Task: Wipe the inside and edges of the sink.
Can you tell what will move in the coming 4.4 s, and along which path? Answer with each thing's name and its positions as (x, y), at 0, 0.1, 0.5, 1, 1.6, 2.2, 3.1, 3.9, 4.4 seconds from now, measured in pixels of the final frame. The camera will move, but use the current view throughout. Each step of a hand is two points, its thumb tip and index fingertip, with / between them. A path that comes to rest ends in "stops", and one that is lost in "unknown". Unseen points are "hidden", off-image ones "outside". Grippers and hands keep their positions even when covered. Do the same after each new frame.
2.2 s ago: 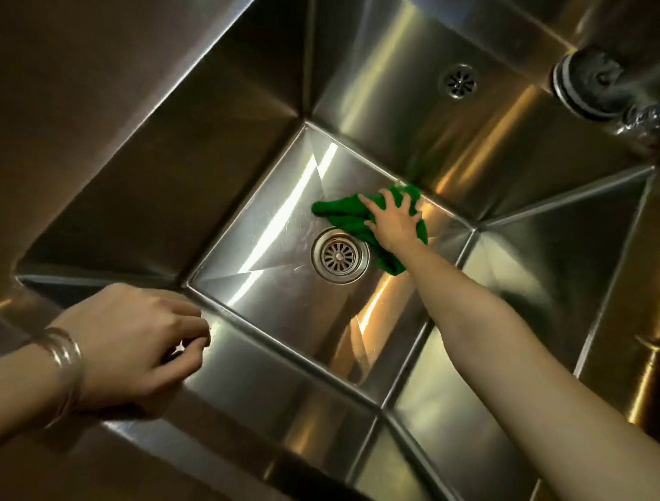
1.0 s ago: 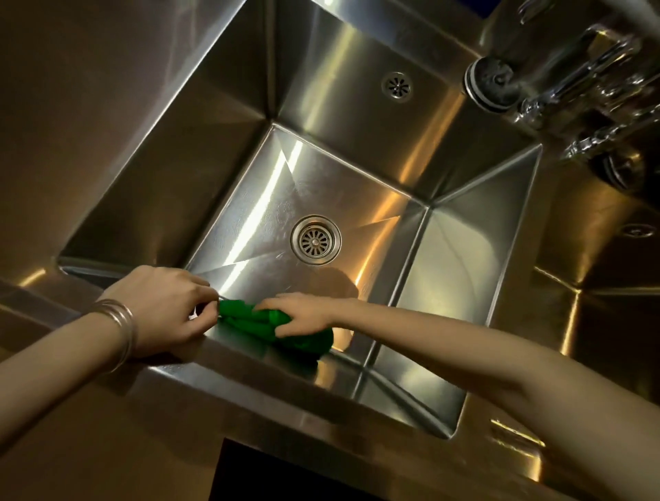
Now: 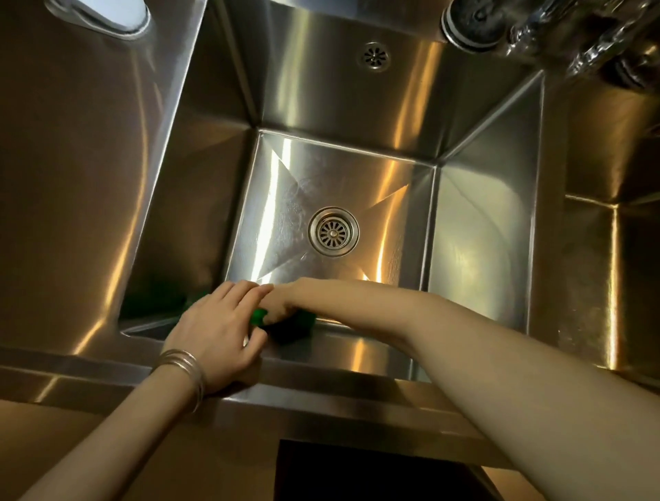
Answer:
green cleaning cloth: (302, 320) (300, 319) (359, 346) (387, 264) (401, 245) (395, 218) (412, 177) (387, 208) (387, 264)
left hand: (262, 324)/(266, 294) (260, 321)/(265, 294) (260, 326)/(263, 313) (271, 322)/(271, 312) (383, 275)/(405, 238) (401, 233)/(420, 212) (427, 197)/(434, 165) (392, 232)/(406, 206) (375, 295)/(393, 287)

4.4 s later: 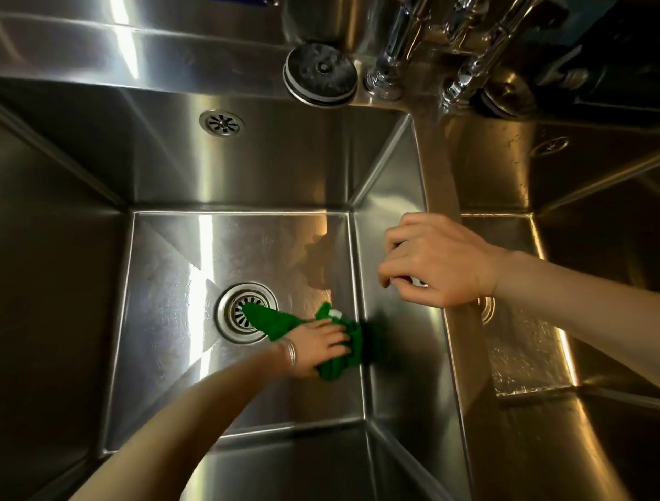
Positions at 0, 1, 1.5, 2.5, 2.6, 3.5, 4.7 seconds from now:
green cleaning cloth: (318, 335) (166, 347) (167, 360) (202, 317) (182, 328) (263, 253) (183, 347)
left hand: (309, 379)/(330, 361) (156, 403)/(193, 339) (205, 358)/(155, 330) (212, 364)/(223, 302) (197, 377)/(202, 311) (272, 284)/(281, 228) (169, 395)/(179, 338)

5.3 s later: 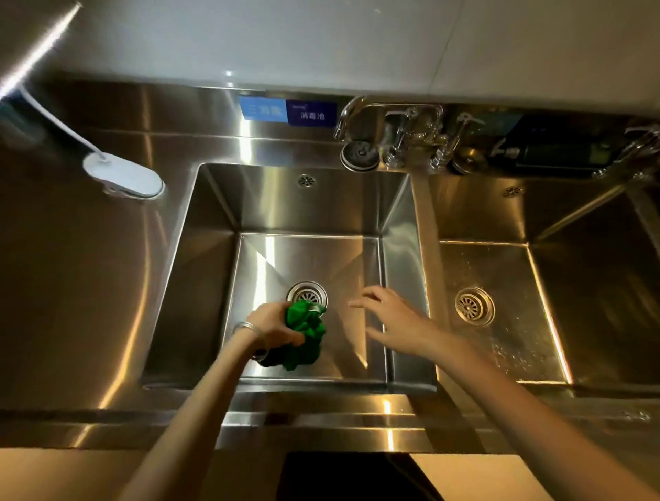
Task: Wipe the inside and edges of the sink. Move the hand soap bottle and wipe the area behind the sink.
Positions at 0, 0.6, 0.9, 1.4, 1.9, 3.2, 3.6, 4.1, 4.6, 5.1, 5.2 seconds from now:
green cleaning cloth: (299, 335) (453, 318) (523, 318) (577, 380) (504, 401) outside outside outside outside (646, 220) outside
left hand: (304, 339)/(299, 320) (473, 311)/(444, 267) (553, 287)/(512, 263) (610, 375)/(558, 329) (528, 446)/(516, 404) outside outside outside outside outside/(652, 226) (650, 274)/(615, 258)
right hand: (363, 326)/(345, 297) (447, 355)/(471, 301) (543, 336)/(546, 316) (628, 409)/(619, 383) (513, 431)/(505, 402) outside outside outside (655, 231)/(636, 214) (649, 232)/(648, 204) outside

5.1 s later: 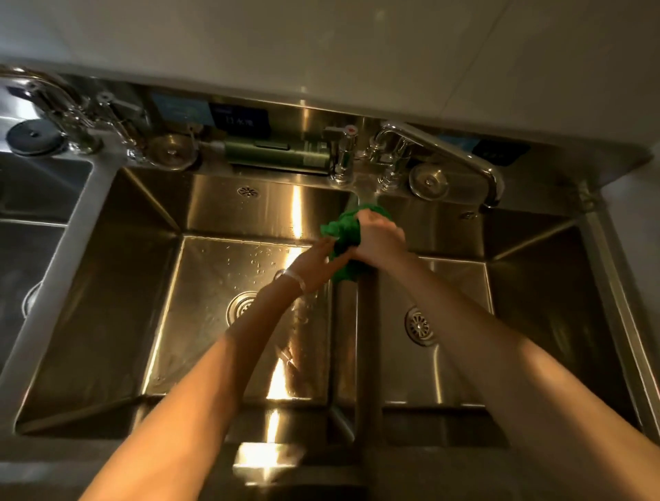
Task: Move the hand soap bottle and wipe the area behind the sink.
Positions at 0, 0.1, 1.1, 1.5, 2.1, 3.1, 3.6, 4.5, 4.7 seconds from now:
green cleaning cloth: (351, 238) (350, 270) (189, 481) (79, 481) (329, 449) (40, 459) outside (86, 285) (170, 245)
left hand: (347, 255)/(340, 245) (306, 301)/(297, 279) outside/(106, 494) outside (143, 459)/(157, 408) outside/(22, 407) outside (74, 225)/(94, 199) (166, 171)/(178, 154)
right hand: (346, 251)/(359, 219) (347, 281)/(359, 247) (182, 498)/(225, 470) outside/(133, 470) (335, 469)/(355, 446) outside/(0, 496) outside (91, 258)/(119, 233) (174, 230)/(194, 206)

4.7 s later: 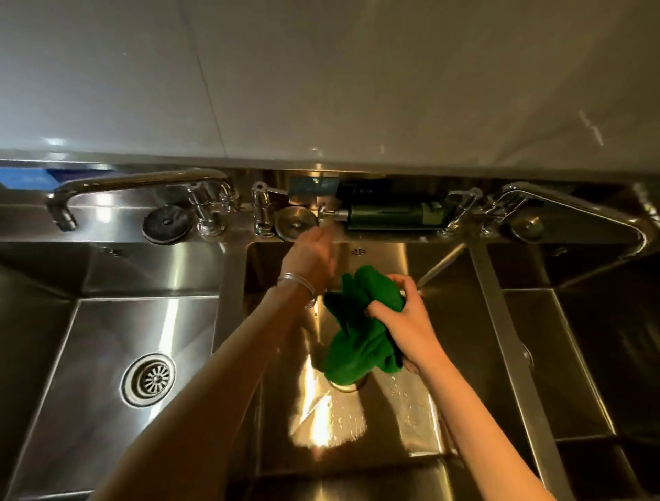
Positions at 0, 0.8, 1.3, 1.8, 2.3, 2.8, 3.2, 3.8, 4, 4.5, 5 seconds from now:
green cleaning cloth: (363, 324) (428, 303) (436, 317) (432, 357) (442, 235) (418, 227) (396, 227) (390, 230) (423, 234) (396, 240) (420, 250)
dark green pump soap bottle: (392, 217) (397, 217) (377, 247) (322, 334) (335, 364) (372, 387) (357, 352) (342, 350) (335, 346) (334, 338) (326, 309)
left hand: (330, 249)/(332, 231) (376, 219)/(382, 198) (360, 265)/(359, 233) (310, 354)/(311, 320) (336, 364)/(331, 325) (367, 386)/(359, 362) (357, 352)/(348, 329) (346, 352)/(335, 321) (337, 347)/(328, 322) (338, 341)/(328, 315) (331, 337)/(318, 305)
right hand: (366, 309)/(377, 283) (426, 290)/(430, 271) (435, 306)/(443, 283) (435, 333)/(444, 308) (441, 223)/(443, 191) (386, 236)/(381, 210) (366, 236)/(350, 209) (367, 235)/(352, 213) (395, 239)/(390, 211) (371, 253)/(356, 228) (407, 247)/(403, 219)

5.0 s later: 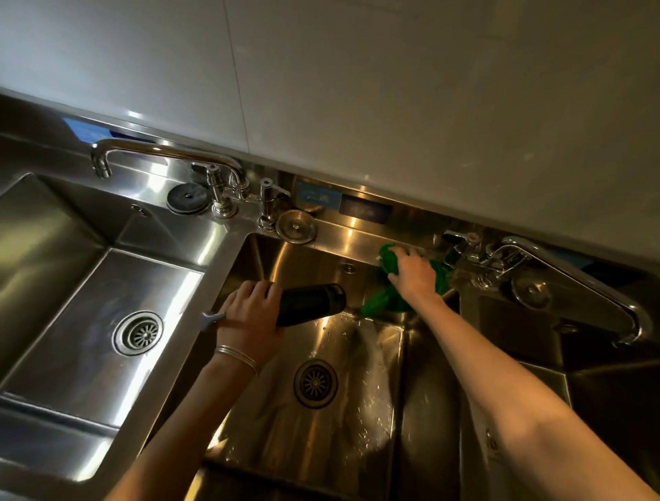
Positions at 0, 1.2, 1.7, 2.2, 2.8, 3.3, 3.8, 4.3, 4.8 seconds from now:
green cleaning cloth: (404, 281) (429, 351) (448, 367) (439, 360) (363, 247) (361, 259) (349, 255) (322, 255) (326, 253)
dark green pump soap bottle: (289, 307) (395, 229) (424, 214) (429, 211) (433, 217) stops
round metal drain stopper: (296, 226) (296, 226) (296, 226) (296, 226) (296, 226) (300, 228) (263, 278) (264, 270) (264, 265)
left hand: (281, 332)/(279, 299) (395, 228)/(406, 203) (443, 227)/(460, 206) (443, 237)/(466, 222) (294, 245)/(289, 232) (298, 222)/(292, 219) (264, 281)/(264, 272) (266, 273)/(265, 264) (267, 271)/(263, 266)
right hand: (392, 274)/(396, 247) (431, 354)/(423, 311) (455, 371)/(442, 324) (442, 362)/(428, 317) (368, 246)/(366, 209) (359, 262)/(360, 232) (326, 238)/(325, 217) (310, 248)/(298, 223) (315, 236)/(308, 211)

